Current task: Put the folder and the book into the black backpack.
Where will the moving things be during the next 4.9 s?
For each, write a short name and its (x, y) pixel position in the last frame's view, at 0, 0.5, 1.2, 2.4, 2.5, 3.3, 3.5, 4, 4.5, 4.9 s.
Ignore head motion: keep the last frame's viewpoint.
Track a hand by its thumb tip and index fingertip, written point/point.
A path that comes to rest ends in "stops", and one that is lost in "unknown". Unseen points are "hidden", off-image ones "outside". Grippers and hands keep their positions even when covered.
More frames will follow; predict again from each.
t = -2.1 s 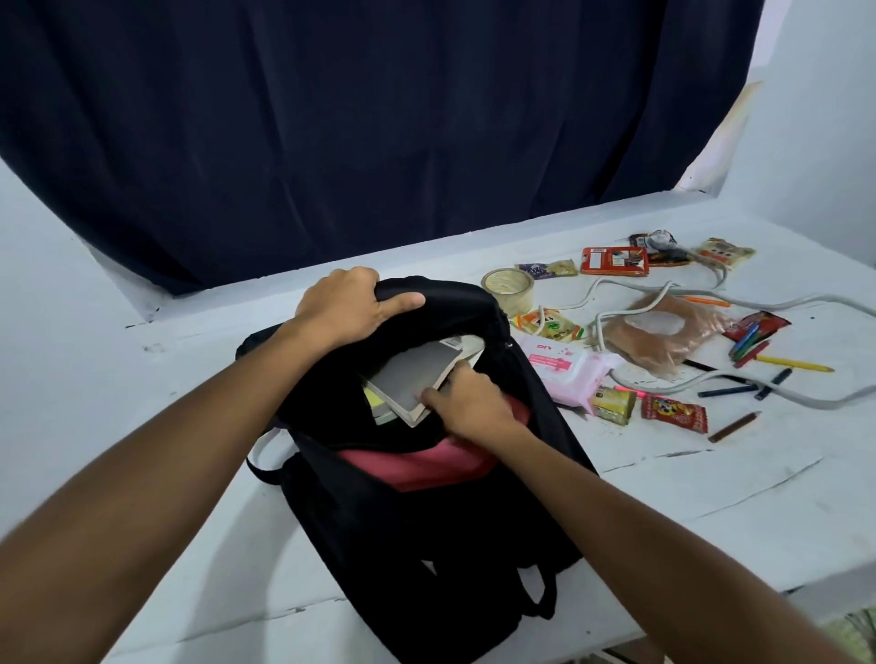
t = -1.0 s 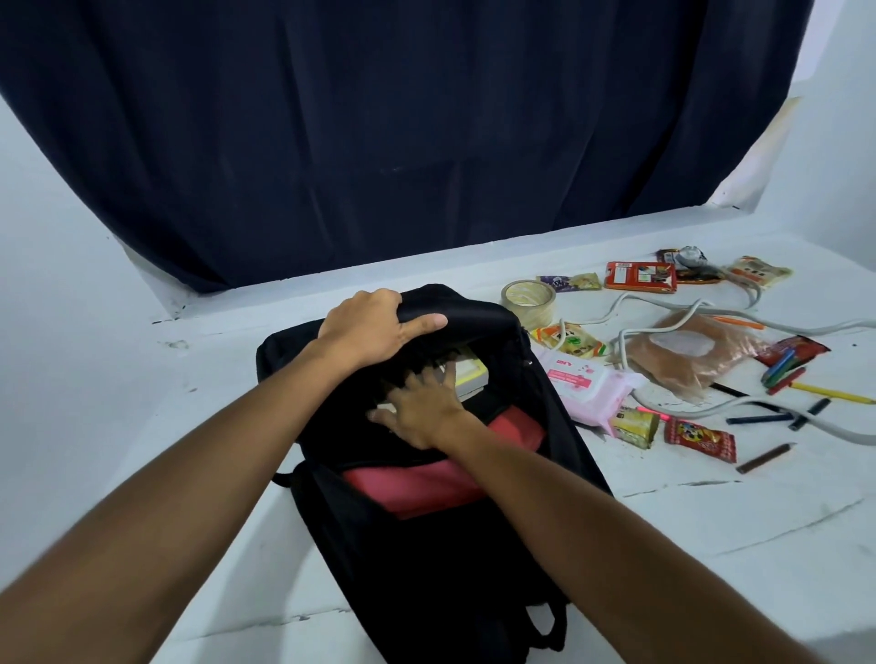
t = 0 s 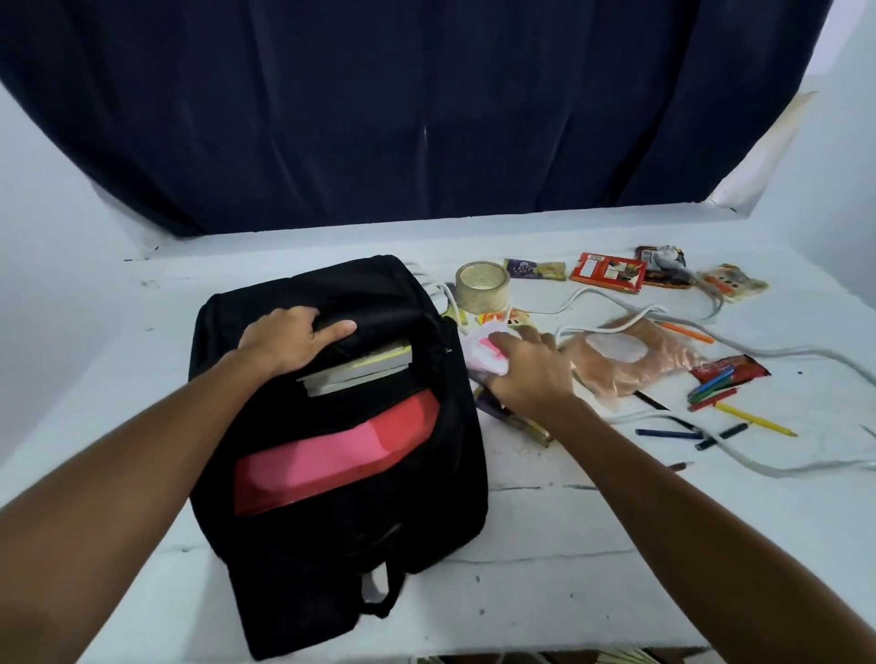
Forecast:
black backpack: (339, 452) (346, 451) (328, 369) (344, 380) (343, 381) (348, 388) (342, 405) (333, 388) (310, 374) (303, 358)
pink wet wipes pack: (489, 350) (363, 393) (379, 295) (346, 281) stops
roll of clear tape: (482, 286) (482, 286) (482, 286) (474, 285) (475, 285) (322, 143) (315, 320) (251, 316) hidden hidden
left hand: (353, 323)/(320, 332) (347, 303)/(312, 323) (350, 188)/(295, 180) (342, 198)/(297, 205) (342, 199)/(298, 207) (347, 212)/(322, 213) (349, 217)/(306, 220) (350, 221)/(303, 216) (320, 196)/(288, 194) (303, 185)/(258, 168)
right hand: (482, 372)/(493, 337) (397, 409)/(361, 369) (315, 291)/(336, 286) (476, 300)/(475, 278) (473, 302)/(474, 285) (369, 159)/(375, 145) (356, 292)/(339, 279) (274, 313)/(270, 306) (268, 334)/(272, 331) (269, 318)/(263, 317)

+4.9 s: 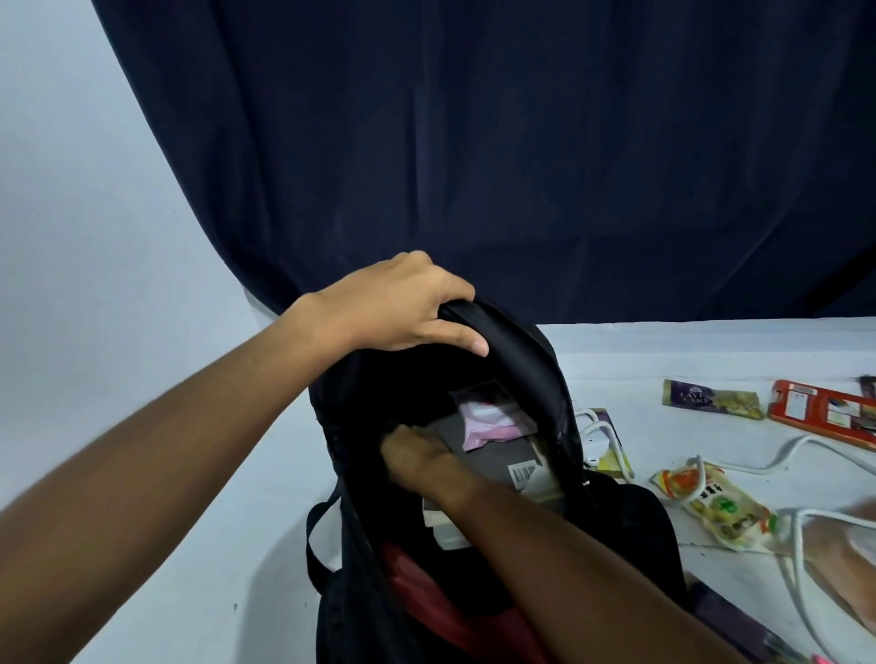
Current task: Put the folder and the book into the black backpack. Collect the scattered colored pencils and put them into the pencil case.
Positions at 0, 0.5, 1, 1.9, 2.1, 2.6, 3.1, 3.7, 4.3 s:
black backpack: (458, 548) (449, 570) (465, 614) (449, 610) (450, 604) (442, 537) stops
red colour pencil box: (825, 412) (825, 412) (825, 412) (825, 412) (825, 412) (825, 412) (824, 412) (817, 452) (813, 563)
left hand: (491, 345)/(433, 317) (485, 376)/(430, 350) (466, 558)/(436, 516) (339, 543)/(297, 502) (344, 534)/(311, 492) (734, 469)/(702, 405) (875, 473)/(850, 443) (816, 444)/(794, 423) (839, 614)/(799, 558)
right hand: (399, 453)/(390, 446) (405, 480)/(398, 473) (545, 429)/(551, 427) (491, 483)/(502, 451) (501, 484)/(527, 447) (768, 453)/(751, 434) (855, 424)/outside outside outside

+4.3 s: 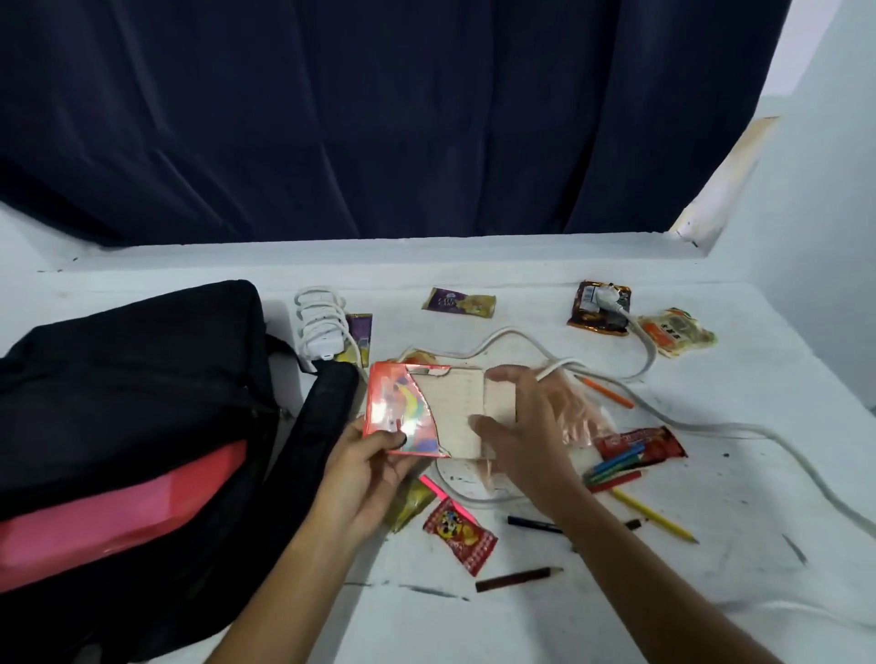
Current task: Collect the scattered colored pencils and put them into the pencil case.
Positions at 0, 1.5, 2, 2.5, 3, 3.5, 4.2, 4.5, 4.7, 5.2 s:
red colour pencil box: (424, 409) (371, 383) (333, 343) (382, 415) (417, 553) (416, 594) (399, 532) (410, 517) (412, 516) (417, 524)
peach plastic pouch: (568, 415) (536, 349) (439, 278) (423, 345) stops
brown pencil: (517, 578) (517, 578) (517, 578) (517, 578) (501, 584) (460, 551) (435, 503) (447, 489) (450, 491) hidden
left hand: (410, 438)/(406, 405) (366, 373)/(370, 332) (325, 328)/(321, 292) (371, 405)/(372, 359) (413, 514)/(425, 481) (399, 520)/(434, 508) (362, 483)/(389, 458) (381, 475)/(401, 451) (389, 468)/(406, 446) (389, 431)/(426, 435)
right hand: (465, 415)/(485, 374) (564, 337)/(542, 336) (470, 285)/(454, 282) (457, 386)/(458, 383) (518, 586)/(513, 571) (475, 521)/(456, 520) (450, 526)/(429, 500) (518, 506)/(508, 492) (509, 514)/(510, 511) (433, 480)/(429, 480)

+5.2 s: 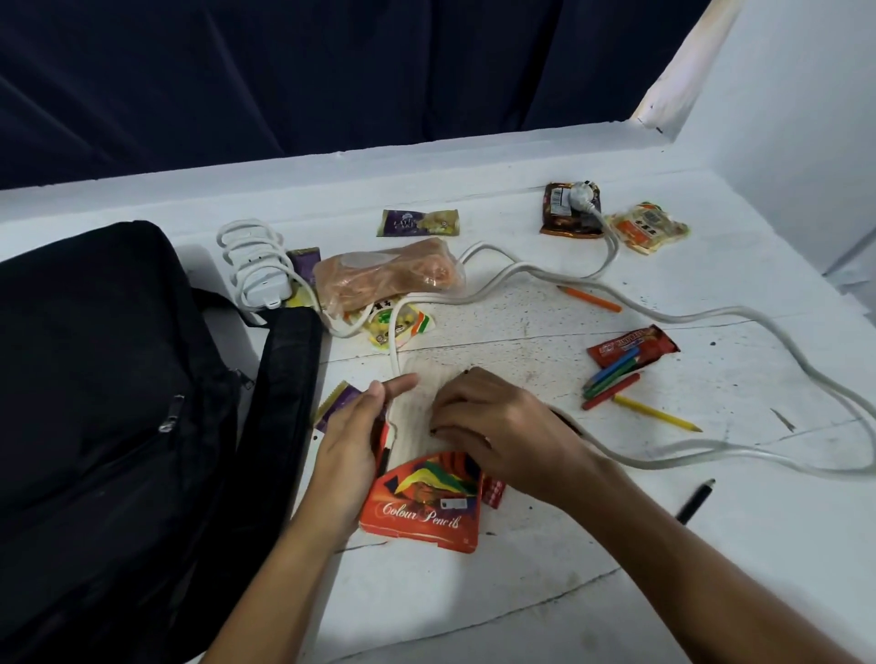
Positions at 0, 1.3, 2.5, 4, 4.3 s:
red colour pencil box: (426, 472) (524, 447) (594, 524) (489, 475) (479, 451)
brown pencil: hidden hidden (639, 482) (522, 424) (519, 406)
dark blue pencil: hidden (567, 390) (685, 490) (556, 428) (543, 408)
black pencil: (695, 502) (695, 502) (838, 578) (573, 431) (562, 409)
left hand: (378, 379)/(420, 376) (465, 381)/(493, 369) (536, 445)/(564, 442) (409, 420)/(452, 406) (409, 394)/(447, 384)
right hand: (439, 423)/(432, 424) (554, 441)/(530, 405) (721, 553)/(746, 539) (590, 374)/(576, 378) (524, 379)/(548, 387)

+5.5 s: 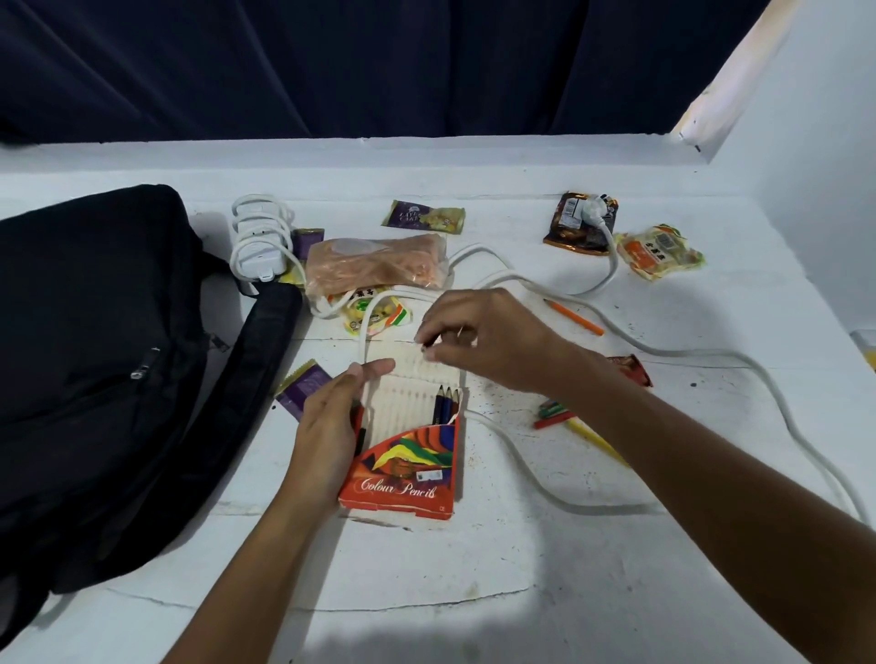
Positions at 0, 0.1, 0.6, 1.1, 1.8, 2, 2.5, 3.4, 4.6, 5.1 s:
red colour pencil box: (405, 438) (407, 436) (416, 412) (436, 408) (473, 415) (471, 417) (476, 423) (482, 407) (493, 417) (489, 411)
brown pencil: (456, 404) hidden hidden hidden (527, 390) (525, 393) hidden hidden hidden hidden
dark blue pencil: (448, 407) hidden hidden hidden (520, 390) (518, 392) hidden hidden hidden hidden
black pencil: (439, 407) hidden hidden hidden (513, 390) (511, 392) hidden hidden hidden hidden
dark brown pencil: (438, 342) (415, 376) (443, 364) (469, 377) (515, 386) (513, 389) (515, 395) (519, 381) (538, 388) (535, 384)
light blue pencil: (589, 391) (589, 391) (589, 391) (581, 393) (570, 396) (567, 398) (557, 345) (503, 382) (519, 391) (514, 386)
green pencil: (552, 409) (552, 409) (552, 409) (552, 409) (552, 409) (552, 409) (552, 409) (552, 409) (503, 370) (498, 378)
left hand: (351, 359)/(395, 363) (351, 351)/(398, 355) (353, 329)/(404, 331) (378, 329)/(427, 333) (428, 331)/(469, 338) (428, 333)/(467, 342) (431, 340)/(473, 347) (436, 336)/(471, 332) (449, 329)/(491, 337) (440, 327)/(482, 328)
right hand: (426, 351)/(419, 344) (415, 382)/(405, 373) (459, 383)/(418, 378) (494, 374)/(462, 356) (579, 373)/(558, 367) (569, 375)/(557, 378) (556, 336)/(553, 310) (587, 346)/(572, 328) (522, 355)/(501, 352) (533, 379)/(489, 361)

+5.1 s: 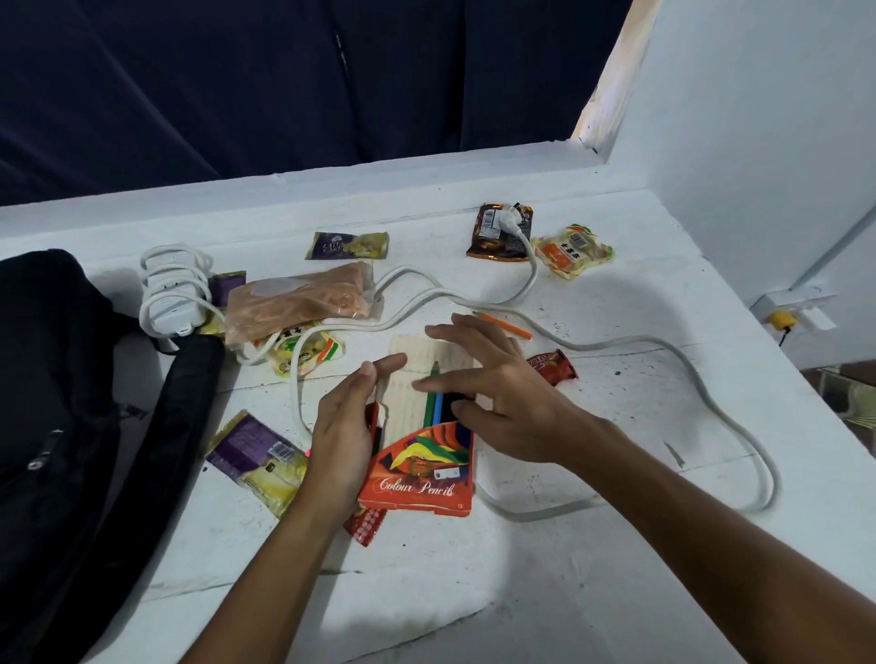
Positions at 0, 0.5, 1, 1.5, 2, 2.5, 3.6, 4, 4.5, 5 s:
red colour pencil box: (423, 435) (421, 433) (417, 437) (405, 442) (416, 450) (421, 445) (426, 465) (419, 455) (418, 438) (408, 429)
dark brown pencil: (450, 406) (446, 402) (439, 407) (428, 410) hidden hidden hidden hidden hidden (438, 398)
light blue pencil: (438, 408) (437, 404) (431, 409) (420, 412) (434, 418) (439, 417) (448, 432) (440, 422) (432, 410) (423, 398)
green pencil: (430, 400) (429, 403) (423, 408) (411, 412) (424, 419) (430, 420) (440, 432) (432, 421) (423, 409) (415, 397)
red pencil: (501, 428) (501, 428) (484, 412) (459, 340) (415, 397) (418, 424) (434, 436) (425, 422) (414, 404) (404, 389)
yellow pencil: (545, 448) (545, 448) (545, 448) (545, 448) hidden hidden (419, 417) (415, 413) (410, 405) (397, 395)
orange pencil: (502, 324) (502, 324) (502, 324) (502, 324) (502, 324) (502, 324) (502, 324) (502, 324) (502, 324) (486, 316)
left hand: (361, 360)/(405, 354) (365, 361)/(407, 358) (359, 368)/(400, 362) (349, 371)/(394, 369) (358, 360)/(404, 361) (362, 366)/(408, 363) (366, 370)/(418, 375) (358, 367)/(408, 369) (356, 358)/(405, 360) (348, 359)/(391, 359)
right hand: (461, 396)/(416, 385) (472, 381)/(445, 365) (498, 395)/(497, 406) (472, 343)/(463, 332) (448, 390)/(409, 382) (447, 424)/(407, 395) (445, 403)/(420, 397) (433, 429)/(409, 416) (423, 421)/(404, 401) (500, 318)/(492, 310)

